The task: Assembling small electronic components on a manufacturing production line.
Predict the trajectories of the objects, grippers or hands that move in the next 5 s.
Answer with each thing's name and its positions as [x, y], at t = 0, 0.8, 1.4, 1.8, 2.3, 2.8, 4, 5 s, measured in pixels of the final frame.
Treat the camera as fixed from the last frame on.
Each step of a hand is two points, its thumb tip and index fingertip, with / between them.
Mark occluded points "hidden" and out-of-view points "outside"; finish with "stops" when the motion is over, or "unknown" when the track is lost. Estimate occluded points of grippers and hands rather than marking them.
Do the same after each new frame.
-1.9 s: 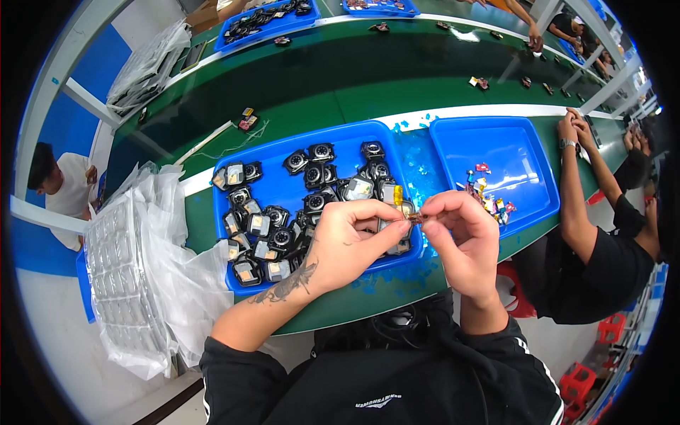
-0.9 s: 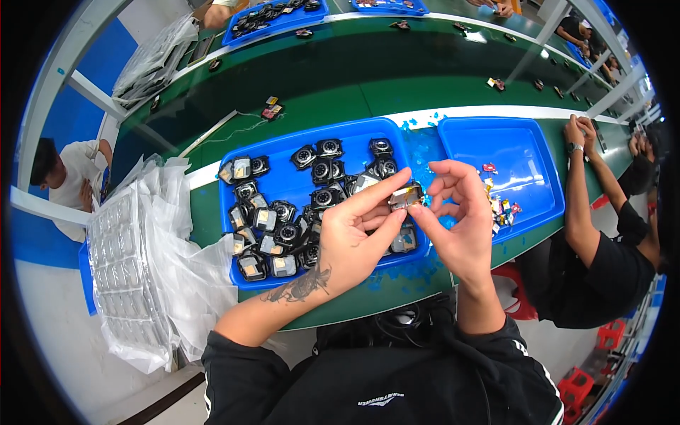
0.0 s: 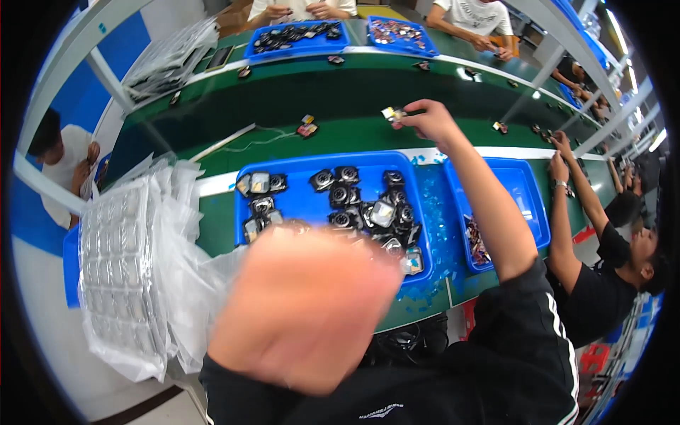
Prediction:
black watch case with circuit board and battery: [395, 117] [418, 123] stops
black watch case: [255, 184] [246, 186] [355, 183] [409, 211] [404, 202] [401, 201] [389, 195] [436, 207]
red circuit board with battery: hidden hidden hidden hidden [480, 201] [477, 206] [445, 241] [426, 232]
right hand: [403, 125]/[407, 113] [263, 206]/[249, 183] [349, 205]/[346, 190] [477, 201]/[484, 199] [480, 206]/[485, 203] [479, 207]/[483, 205] [455, 225]/[451, 213] [435, 224]/[433, 207]

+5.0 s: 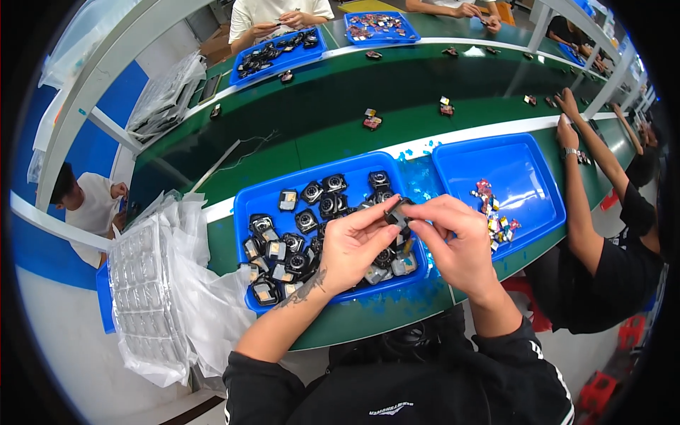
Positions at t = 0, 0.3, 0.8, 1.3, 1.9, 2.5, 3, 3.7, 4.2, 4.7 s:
black watch case: [399, 214] [404, 212] [404, 214] [417, 222] [402, 219] [403, 231] [401, 228] [395, 226] [395, 225] [382, 216]
red circuit board with battery: [407, 236] [408, 234] [409, 236] [416, 243] [410, 244] [412, 227] [411, 221] [403, 223] [402, 225] [385, 212]
left hand: [393, 232]/[395, 196] [394, 233]/[399, 198] [396, 235]/[401, 198] [399, 238]/[402, 204] [396, 239]/[416, 221] [408, 245]/[416, 239] [406, 243]/[407, 210] [398, 237]/[402, 208] [400, 237]/[395, 200] [392, 226]/[377, 190]
right hand: [417, 226]/[411, 209] [412, 228]/[412, 220] [413, 227]/[413, 220] [408, 228]/[432, 217] [425, 239]/[430, 218] [428, 240]/[437, 215] [418, 232]/[433, 216] [410, 233]/[427, 220] [410, 236]/[421, 207] [401, 224]/[403, 197]

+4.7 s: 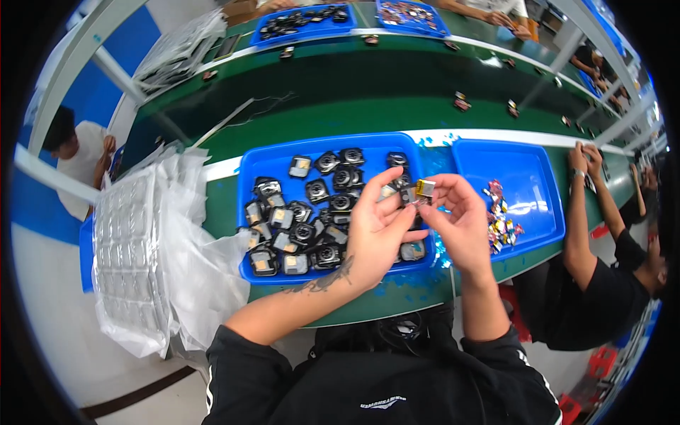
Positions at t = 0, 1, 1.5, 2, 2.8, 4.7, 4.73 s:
black watch case: [415, 195] [432, 102] stops
red circuit board with battery: [424, 191] [432, 97] stops
black watch case: hidden [348, 154] [384, 170] [415, 191] [404, 189] [430, 189] [428, 189]
red circuit board with battery: hidden hidden [509, 182] [449, 219] [434, 210] [428, 221] [429, 225]
left hand: [414, 209]/[401, 171] [346, 149]/[335, 147] [390, 178]/[396, 156] [438, 243]/[434, 211] [428, 222]/[425, 216] [417, 208]/[425, 174] [416, 206]/[424, 173]
right hand: [421, 209]/[427, 182] [493, 153]/[495, 149] [516, 182]/[517, 181] [452, 214]/[453, 205] [444, 213]/[446, 212] [434, 200]/[440, 195] [434, 202]/[439, 197]

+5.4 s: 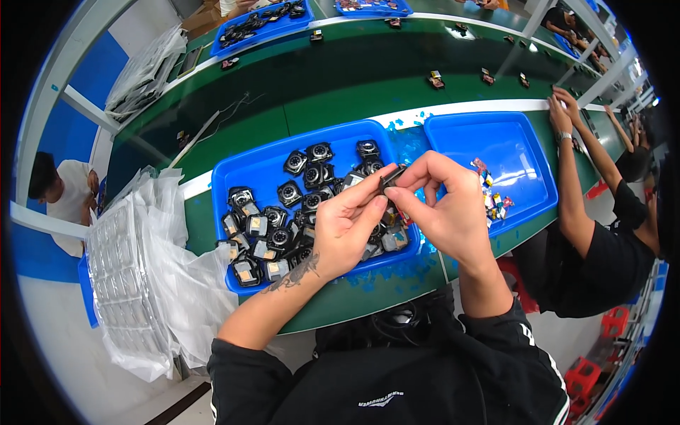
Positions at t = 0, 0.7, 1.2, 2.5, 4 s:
black watch case: [392, 178] [389, 176] [399, 202] [395, 186] [400, 88]
red circuit board with battery: [403, 214] [406, 199] [408, 232] [388, 202] [394, 84]
left hand: [383, 200]/[390, 166] [375, 194]/[380, 165] [396, 224]/[406, 210] [392, 205]/[384, 165] [195, 181]/[186, 127]
right hand: [398, 190]/[405, 185] [412, 212]/[412, 193] [428, 212]/[428, 209] [398, 202]/[411, 166] [379, 138]/[383, 133]

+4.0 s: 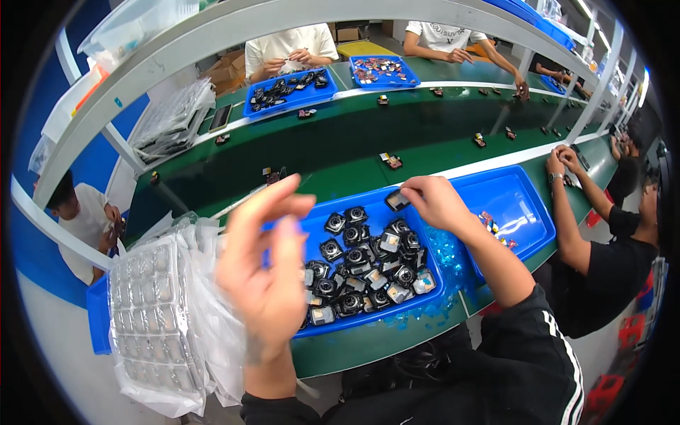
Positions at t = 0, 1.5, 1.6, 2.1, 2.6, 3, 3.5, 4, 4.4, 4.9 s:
black watch case: [397, 201] [405, 249] [405, 251] [402, 244] [414, 254] [414, 268] [401, 246] [404, 244] [403, 239] [401, 232]
red circuit board with battery: hidden [493, 213] [487, 209] [480, 218] [435, 241] [425, 247] [431, 262] [434, 264] [434, 259] [408, 245]
left hand: [293, 228]/[288, 184] [414, 255]/[417, 244] [417, 258]/[419, 247] [422, 265]/[429, 250] [423, 271]/[438, 254] [421, 269]/[436, 261] [429, 267]/[425, 261] [431, 266]/[428, 260] [428, 261]/[426, 256] [400, 244]/[402, 210]
right hand: [401, 201]/[403, 197] [500, 207]/[499, 206] [490, 210]/[490, 211] [490, 215]/[487, 218] [443, 241]/[444, 252] [434, 243]/[433, 255] [439, 257]/[440, 253] [440, 255]/[444, 251] [434, 239]/[430, 231] [452, 224]/[451, 215]

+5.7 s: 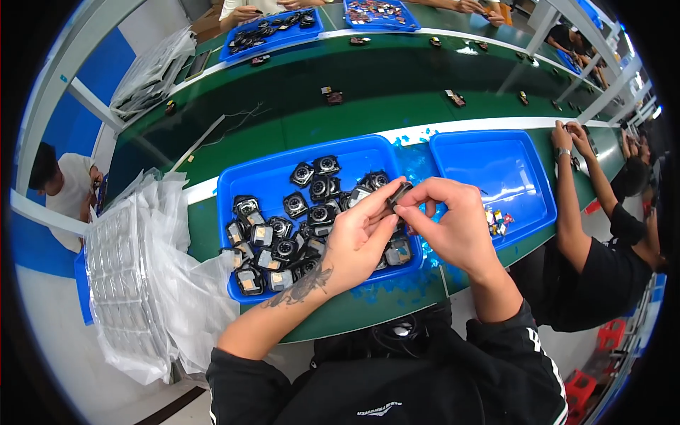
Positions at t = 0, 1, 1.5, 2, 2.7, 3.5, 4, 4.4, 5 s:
black watch case: [399, 194] [414, 206] [409, 211] [415, 215] [389, 200] [340, 105] [381, 105] stops
red circuit board with battery: [402, 222] [426, 228] [423, 244] [412, 222] [384, 203] [336, 101] [376, 99] stops
black watch case: hidden hidden hidden hidden hidden hidden hidden [342, 171] [334, 154]
left hand: [395, 220]/[400, 181] [404, 231]/[422, 210] [406, 236]/[410, 219] [412, 233]/[416, 205] [397, 217]/[385, 174] [418, 263]/[387, 188] [329, 217]/[289, 158] [276, 156]/[258, 132] [297, 137]/[291, 113]
right hand: [404, 210]/[410, 206] [431, 234]/[432, 222] [440, 222]/[437, 217] [421, 225]/[431, 211] [405, 208]/[412, 178] [353, 103]/[353, 94] [335, 181]/[334, 164] [349, 188]/[340, 169] [337, 155]/[346, 153]

